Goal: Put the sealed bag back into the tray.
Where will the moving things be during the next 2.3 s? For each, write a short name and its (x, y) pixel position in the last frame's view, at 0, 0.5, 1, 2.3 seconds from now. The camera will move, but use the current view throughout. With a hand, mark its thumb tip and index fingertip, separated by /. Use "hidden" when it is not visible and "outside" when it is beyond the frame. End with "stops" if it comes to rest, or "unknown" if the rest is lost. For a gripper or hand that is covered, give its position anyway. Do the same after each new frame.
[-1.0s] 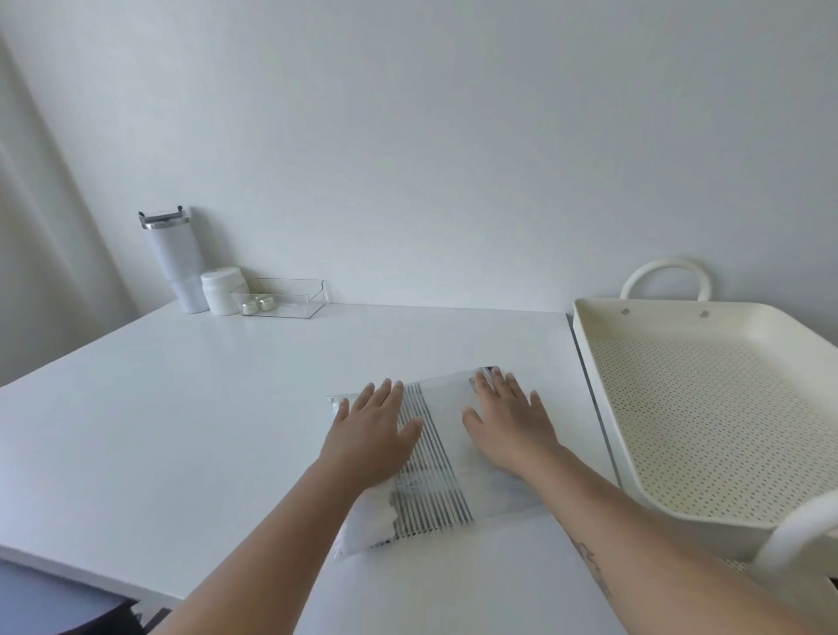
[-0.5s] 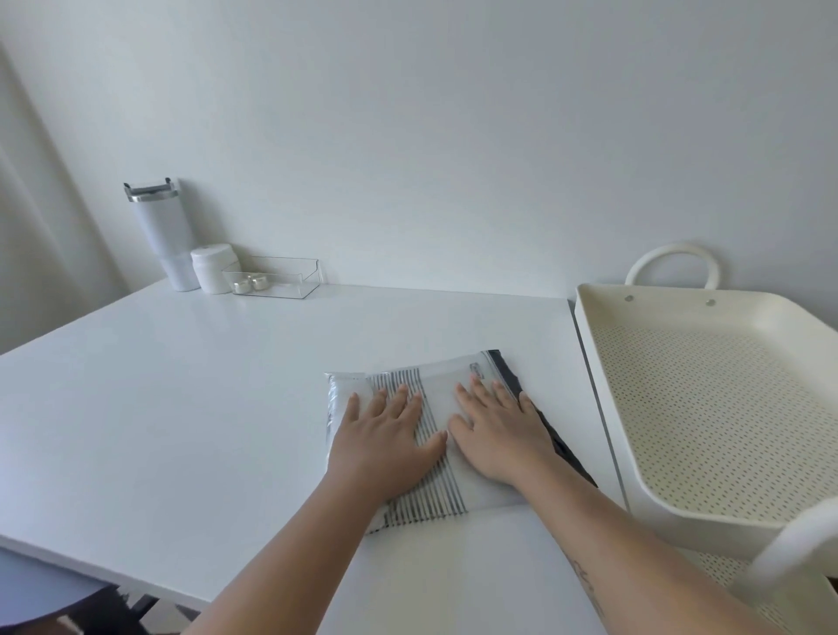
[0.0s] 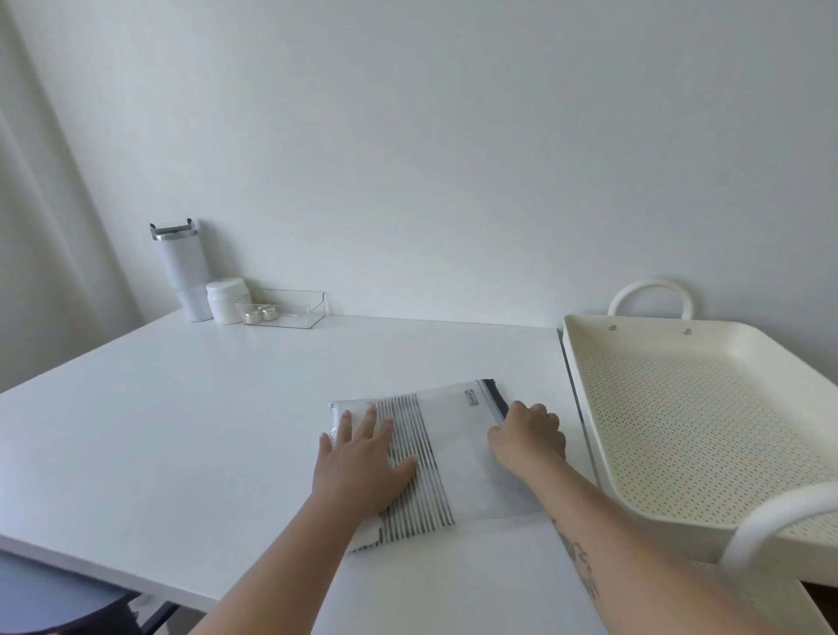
clear zip bag with black stripes: (443, 461) (432, 418) (494, 282) (735, 440)
left hand: (413, 451)/(388, 409) (412, 333)/(373, 294) (452, 149)/(441, 167) (704, 402)/(679, 393)
right hand: (505, 426)/(512, 426) (466, 332)/(477, 346) (586, 214)/(588, 228) (796, 425)/(808, 451)

